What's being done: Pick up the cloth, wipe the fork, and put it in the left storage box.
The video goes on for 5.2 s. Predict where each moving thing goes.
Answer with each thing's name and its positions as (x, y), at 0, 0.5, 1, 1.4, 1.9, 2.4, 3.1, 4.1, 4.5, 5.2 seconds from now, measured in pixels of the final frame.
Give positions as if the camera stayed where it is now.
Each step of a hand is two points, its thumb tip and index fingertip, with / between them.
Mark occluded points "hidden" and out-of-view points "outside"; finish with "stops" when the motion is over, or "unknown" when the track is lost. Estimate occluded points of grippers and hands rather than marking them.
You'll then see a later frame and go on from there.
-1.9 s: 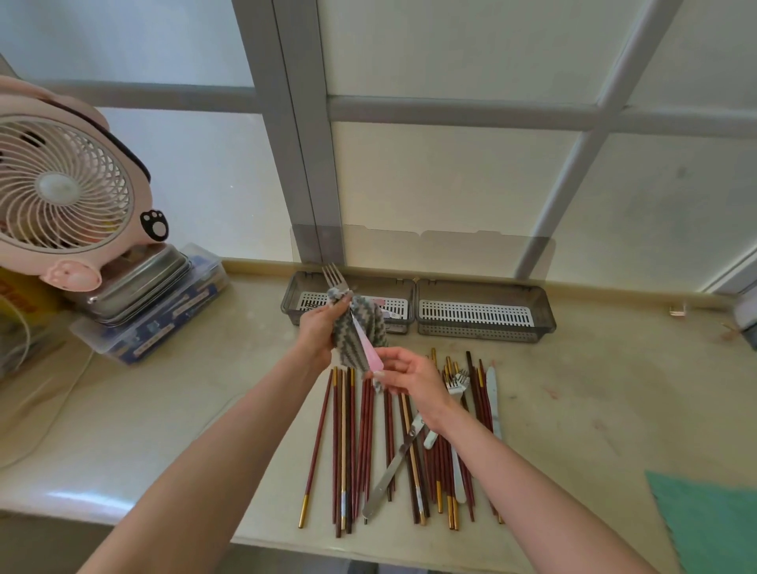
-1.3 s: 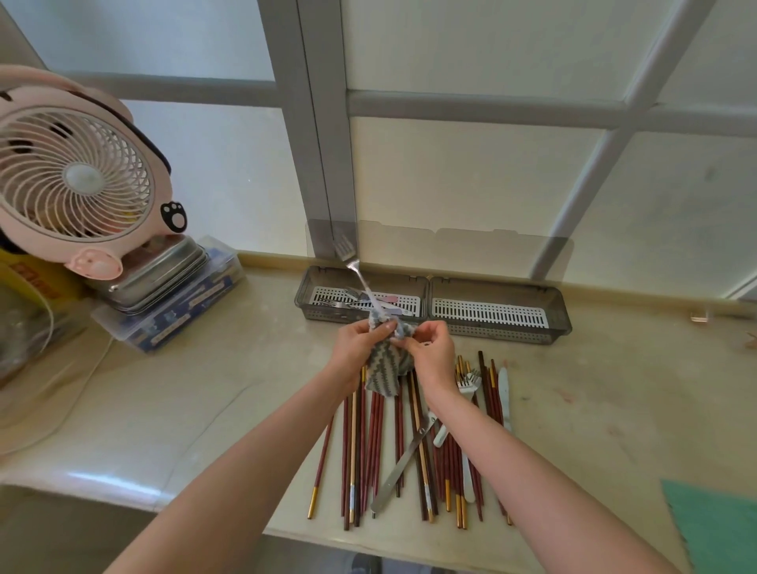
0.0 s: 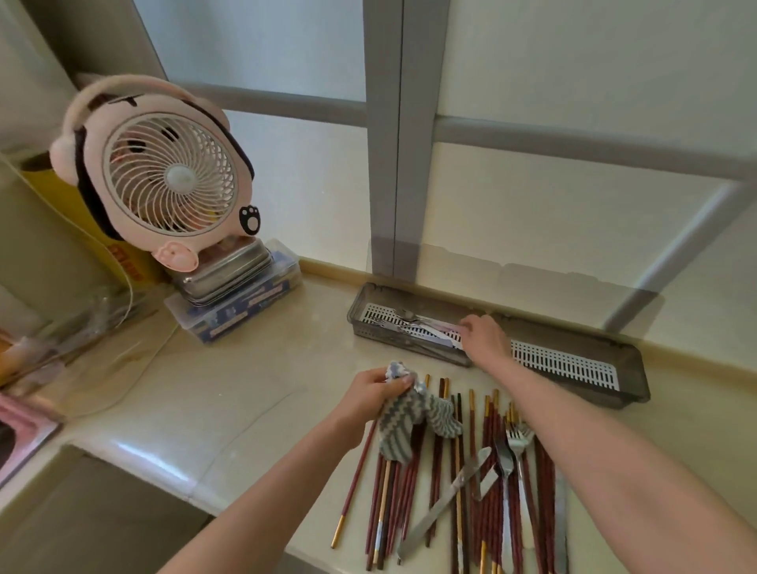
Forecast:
grey and white striped cloth: (408, 412) (450, 410) (463, 423) (453, 415) (452, 402) (428, 403) (426, 390) (432, 365) (435, 353) (441, 397)
pink-handled fork: (435, 323) (451, 339) stops
cream-handled fork: (522, 473) (522, 473) (527, 488) (531, 471) (477, 423) (454, 431) (451, 396) (424, 366) (425, 342) (453, 326)
left hand: (413, 380)/(416, 383) (447, 384)/(454, 389) (454, 404)/(467, 404) (442, 402)/(455, 396) (445, 381)/(463, 382) (437, 368)/(437, 364) (433, 356)/(445, 373) (424, 341)/(427, 350) (428, 338)/(435, 344) (441, 363)/(437, 366)
right hand: (468, 331)/(462, 322) (496, 456)/(516, 481) (520, 479)/(515, 491) (533, 462)/(523, 465) (469, 389)/(464, 399) (444, 400)/(442, 410) (449, 379)/(444, 388) (433, 393)/(428, 389) (430, 399)/(427, 379) (446, 331)/(439, 334)

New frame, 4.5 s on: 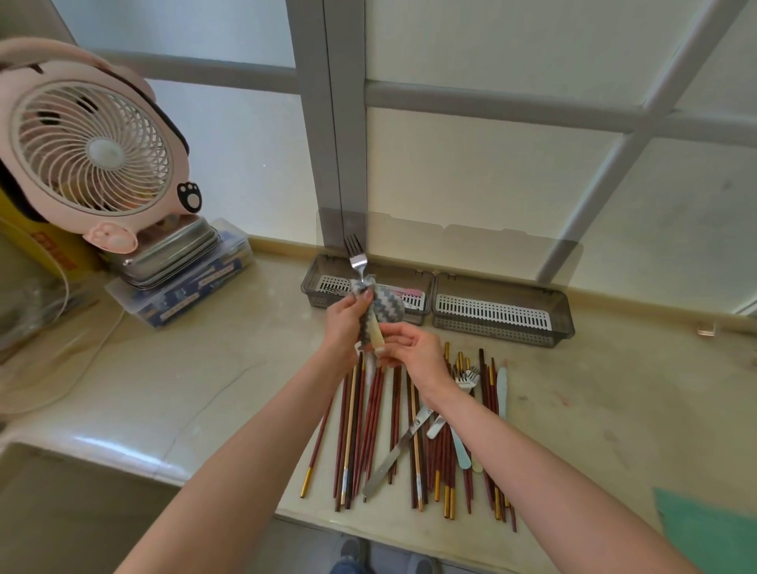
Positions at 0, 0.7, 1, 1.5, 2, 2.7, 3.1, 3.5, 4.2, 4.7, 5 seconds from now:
grey and white striped cloth: (381, 308) (390, 349) (376, 366) (376, 357) (399, 363) (398, 336) (394, 323) (388, 341) (406, 340) (385, 322) (397, 331)
cream-handled fork: (368, 296) (395, 281) (394, 279) (385, 294) (385, 294) hidden hidden hidden hidden hidden hidden
light blue-handled fork: (454, 434) (454, 434) (454, 434) (454, 434) (454, 434) (439, 331) (413, 318) (407, 340) (412, 322) (392, 303) (385, 293)
left hand: (373, 295)/(380, 300) (388, 318)/(385, 322) (377, 337)/(376, 354) (363, 324)/(372, 339) (383, 344)/(401, 348) (390, 321)/(402, 321) (395, 317)/(395, 300) (390, 307)/(390, 308) (407, 307)/(411, 316) (389, 298)/(393, 301) (388, 306)/(394, 309)
right hand: (378, 349)/(375, 332) (391, 288)/(385, 292) (401, 290)/(389, 287) (422, 319)/(413, 312) (451, 411)/(452, 421) (438, 339)/(440, 340) (415, 332)/(416, 334) (409, 346)/(407, 348) (416, 334)/(413, 327) (395, 354)/(396, 316) (401, 329)/(416, 316)

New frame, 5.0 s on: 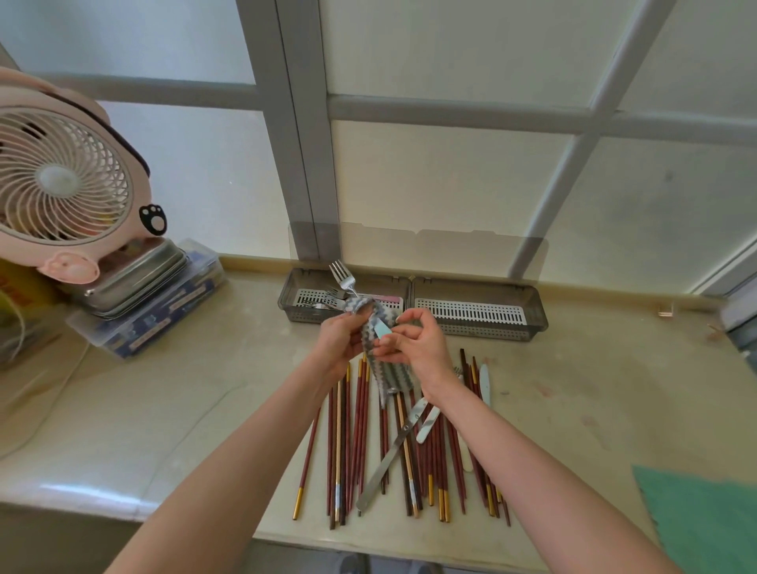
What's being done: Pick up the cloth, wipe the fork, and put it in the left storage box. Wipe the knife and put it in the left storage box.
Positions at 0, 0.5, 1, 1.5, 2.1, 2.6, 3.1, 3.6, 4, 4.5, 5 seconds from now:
grey and white striped cloth: (378, 340) (381, 369) (368, 384) (364, 372) (368, 372) (372, 358) (357, 359) (311, 344) (355, 332) (341, 323) (364, 362)
light blue-handled fork: (363, 303) (384, 305) (370, 283) (362, 305) (362, 305) hidden hidden hidden hidden hidden hidden
steel table knife: (392, 453) (392, 453) (392, 453) (392, 453) (391, 448) (387, 312) (347, 334) (344, 333) (343, 314) (337, 310) (337, 306)
left hand: (368, 316)/(374, 318) (389, 341)/(387, 343) (359, 363)/(360, 365) (340, 341)/(354, 350) (338, 363)/(348, 355) (357, 341)/(373, 343) (343, 342)/(345, 340) (285, 315)/(294, 320) (345, 322)/(352, 320) (335, 319)/(349, 317) (353, 341)/(364, 339)
right hand: (382, 337)/(396, 322) (385, 309)/(383, 312) (372, 279)/(369, 274) (413, 372)/(402, 375) (380, 456)/(371, 465) (415, 319)/(412, 314) (386, 363)/(381, 348) (392, 360)/(386, 344) (370, 347)/(369, 334) (362, 358)/(358, 336) (356, 345)/(366, 324)

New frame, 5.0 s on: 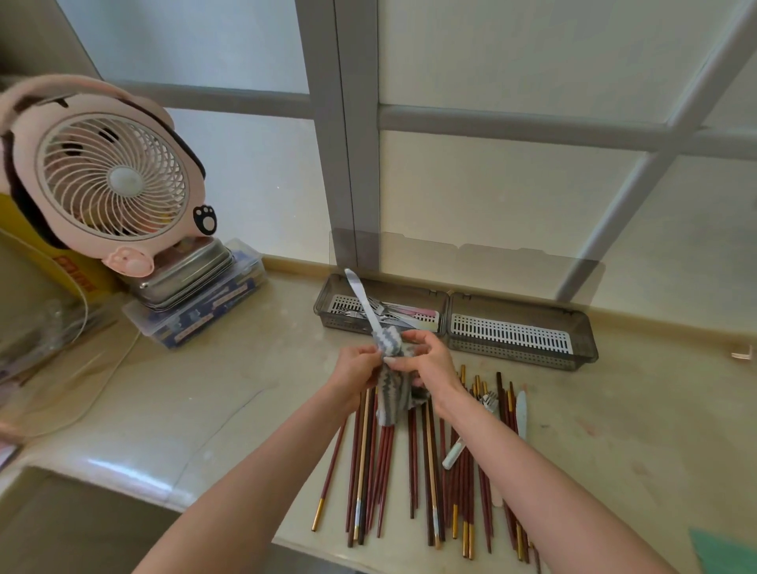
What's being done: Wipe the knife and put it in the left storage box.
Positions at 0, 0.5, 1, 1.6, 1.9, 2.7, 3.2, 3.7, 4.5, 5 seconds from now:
grey and white striped cloth: (395, 379) (404, 385) (379, 388) (407, 390) (412, 391) (384, 371) (367, 335) (404, 381) (400, 379) (393, 410)
steel table knife: (371, 317) (410, 310) (390, 320) (390, 320) (390, 320) hidden hidden hidden hidden hidden
cream-handled fork: (492, 466) (492, 466) (492, 466) (501, 449) (499, 401) (411, 384) (430, 370) (405, 356) (382, 318) (409, 297)
left hand: (386, 356)/(397, 356) (399, 364)/(405, 369) (362, 368)/(371, 369) (395, 370)/(405, 370) (401, 368)/(411, 376) (374, 351)/(381, 341) (361, 319)/(374, 329) (399, 331)/(409, 344) (397, 358)/(404, 360) (385, 377)/(389, 384)
right hand: (388, 361)/(400, 339) (403, 325)/(398, 325) (407, 302)/(406, 294) (474, 433)/(486, 432) (475, 386)/(476, 391) (397, 369)/(397, 375) (414, 350)/(412, 354) (397, 348)/(395, 352) (396, 355)/(411, 348) (412, 302)/(405, 305)

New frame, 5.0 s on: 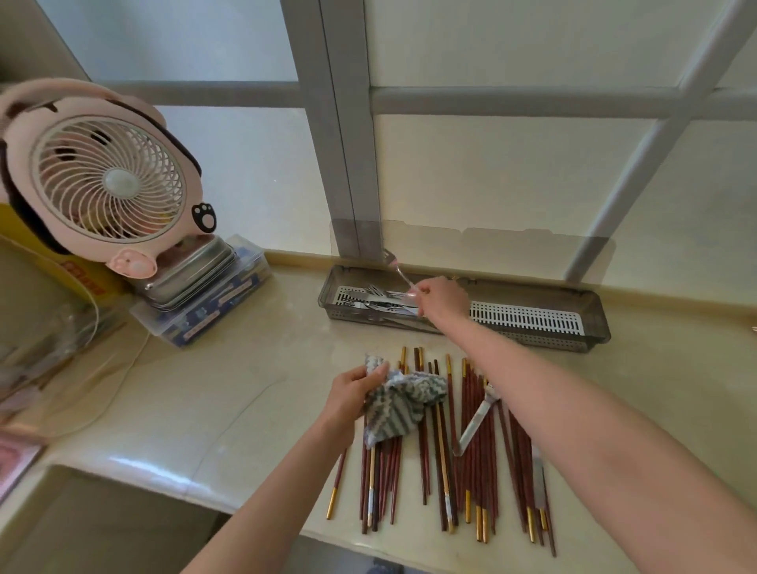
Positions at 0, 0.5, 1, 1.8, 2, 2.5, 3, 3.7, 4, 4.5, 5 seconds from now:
grey and white striped cloth: (400, 400) (418, 387) (426, 387) (400, 361) (392, 351) (370, 322) (349, 335) (395, 322) (375, 323) (398, 352) (402, 394)
cream-handled fork: (412, 285) (411, 307) (411, 307) hidden hidden hidden hidden hidden hidden hidden hidden
flat-handled steel fork: (480, 417) (480, 417) (488, 424) (447, 306) (414, 316) (388, 336) (366, 333) (371, 318) (375, 318) (379, 294) (430, 290)
left hand: (390, 367)/(395, 374) (406, 350)/(415, 358) (399, 358)/(427, 370) (379, 355)/(372, 343) (374, 332)/(386, 328) (359, 316)/(368, 315) (339, 298)/(333, 307) (357, 294)/(368, 299) (367, 303)/(382, 312) (392, 327)/(399, 331) (400, 352)/(390, 368)
right hand: (415, 290)/(409, 294) (484, 417)/(464, 411) (477, 433)/(459, 429) (454, 304)/(440, 295) (431, 315)/(417, 309) (400, 350)/(393, 333) (388, 353)/(385, 365) (389, 338)/(377, 337) (391, 344)/(380, 327) (399, 327)/(419, 326) (421, 305)/(417, 313)

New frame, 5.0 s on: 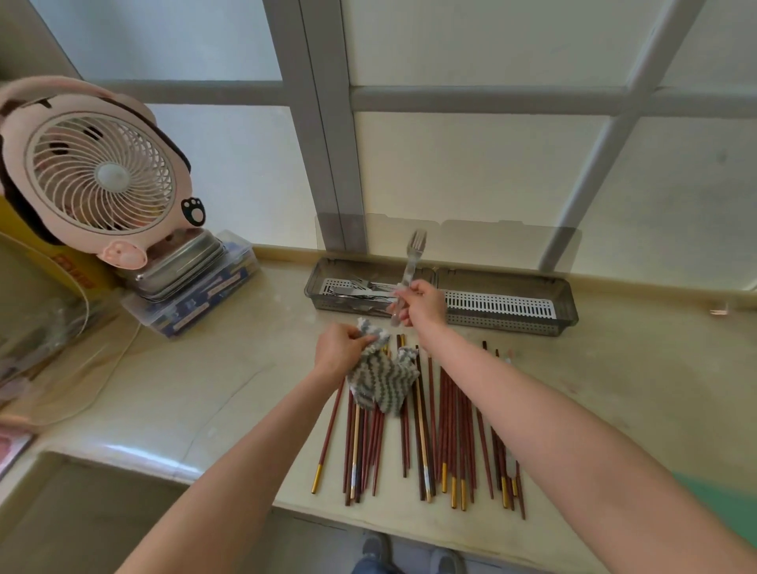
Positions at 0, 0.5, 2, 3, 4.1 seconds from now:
grey and white striped cloth: (382, 373) (371, 370) (414, 345) (379, 316) (379, 319)
flat-handled steel fork: (408, 275) (381, 289) hidden hidden hidden
steel table knife: (511, 456) (511, 456) (422, 326) (401, 336) (382, 306)
left hand: (380, 333)/(372, 349) (363, 336)/(368, 352) (393, 300)/(414, 310) (377, 283)/(367, 291) (386, 292)/(383, 302)
right hand: (401, 291)/(397, 298) (402, 287)/(398, 272) (419, 323)/(419, 322) (395, 334)/(396, 329) (394, 356)/(385, 329)

